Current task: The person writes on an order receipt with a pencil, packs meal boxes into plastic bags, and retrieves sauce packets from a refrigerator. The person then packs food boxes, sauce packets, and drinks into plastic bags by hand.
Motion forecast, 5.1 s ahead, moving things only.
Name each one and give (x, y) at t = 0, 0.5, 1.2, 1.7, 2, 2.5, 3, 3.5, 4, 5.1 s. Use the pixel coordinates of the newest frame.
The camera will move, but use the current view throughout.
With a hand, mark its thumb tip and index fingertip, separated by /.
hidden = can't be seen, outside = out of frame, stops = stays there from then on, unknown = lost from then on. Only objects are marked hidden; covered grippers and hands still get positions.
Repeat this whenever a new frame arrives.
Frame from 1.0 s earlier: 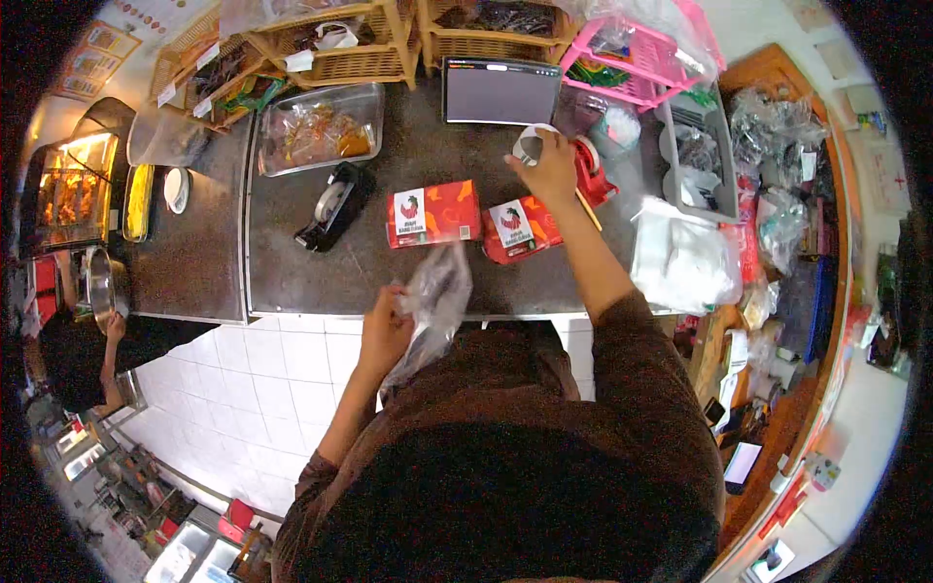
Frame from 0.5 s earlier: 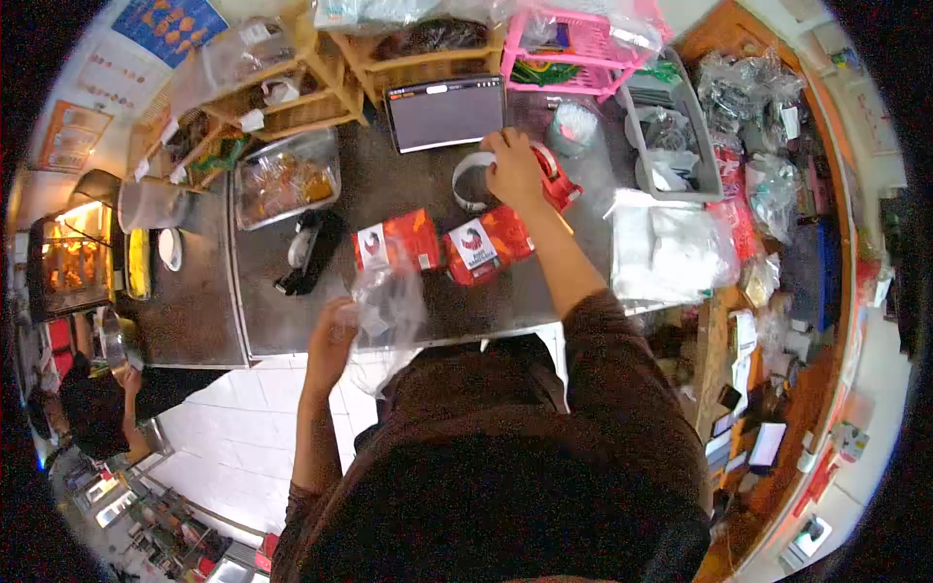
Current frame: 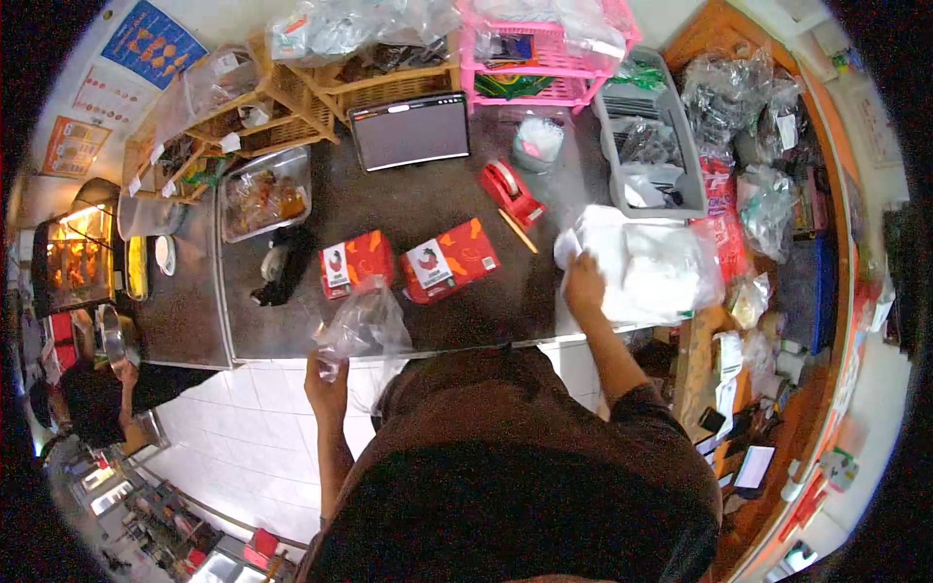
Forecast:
clear plastic carrier bag: (364, 328) (413, 332) (395, 336) (423, 329) (394, 345) (384, 347) (390, 336) (401, 312) (440, 309) (431, 315)
red meal box with white label: (449, 259) (449, 259) (455, 251) (447, 338) (421, 353) (423, 330) (423, 330) hidden hidden hidden
red meal box with white label: (357, 264) (357, 264) (357, 264) (357, 264) (357, 264) (357, 264) (345, 268) (424, 313) (431, 304) (431, 304)
left hand: (343, 359)/(321, 343) (371, 347)/(362, 345) (367, 339)/(370, 339) (363, 332)/(382, 326) (325, 326)/(344, 323) (334, 338)/(339, 328) (322, 322)/(346, 311) (336, 291)/(356, 283) (377, 327)/(368, 308) (354, 313)/(357, 327)
right hand: (573, 268)/(574, 243) (586, 191)/(584, 178) (437, 287)/(425, 203) (425, 349)/(388, 324) (404, 377)/(362, 341) (338, 330)/(324, 298) (338, 305)/(325, 224) (419, 321)/(398, 287) (644, 202)/(648, 200) (673, 170)/(681, 172)

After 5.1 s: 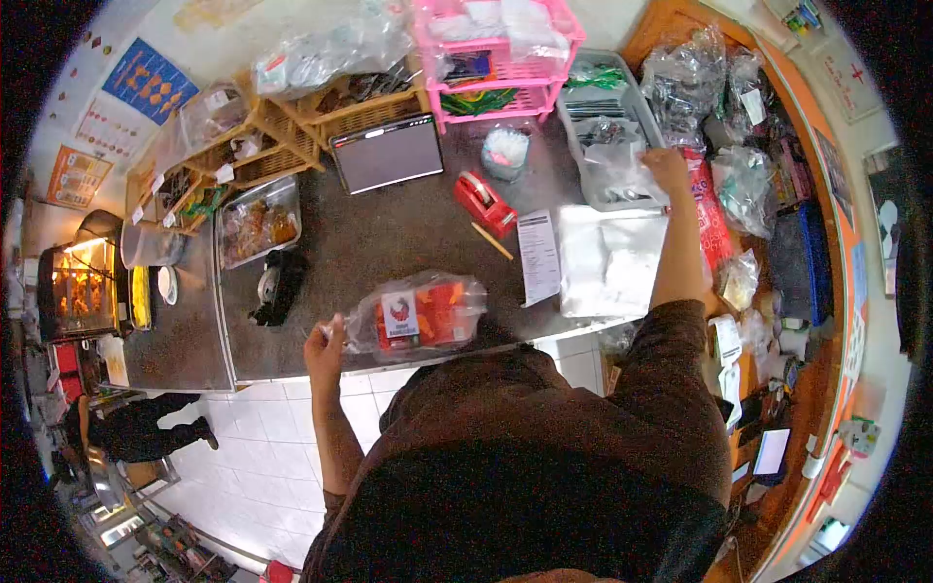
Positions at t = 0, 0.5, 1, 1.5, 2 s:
clear plastic carrier bag: (411, 316) (400, 321) (390, 320) (360, 322) (373, 312)
small clear plastic packet: (620, 172) (669, 152) (390, 260) (328, 322) (359, 306)
left hand: (338, 317)/(343, 331) (328, 318)/(346, 332) (322, 304)/(347, 303) (286, 303)/(306, 304) (326, 298)/(332, 291)
right hand: (636, 158)/(645, 160) (685, 124)/(691, 127) (402, 275)/(406, 255) (347, 348)/(341, 325) (373, 344)/(374, 333)

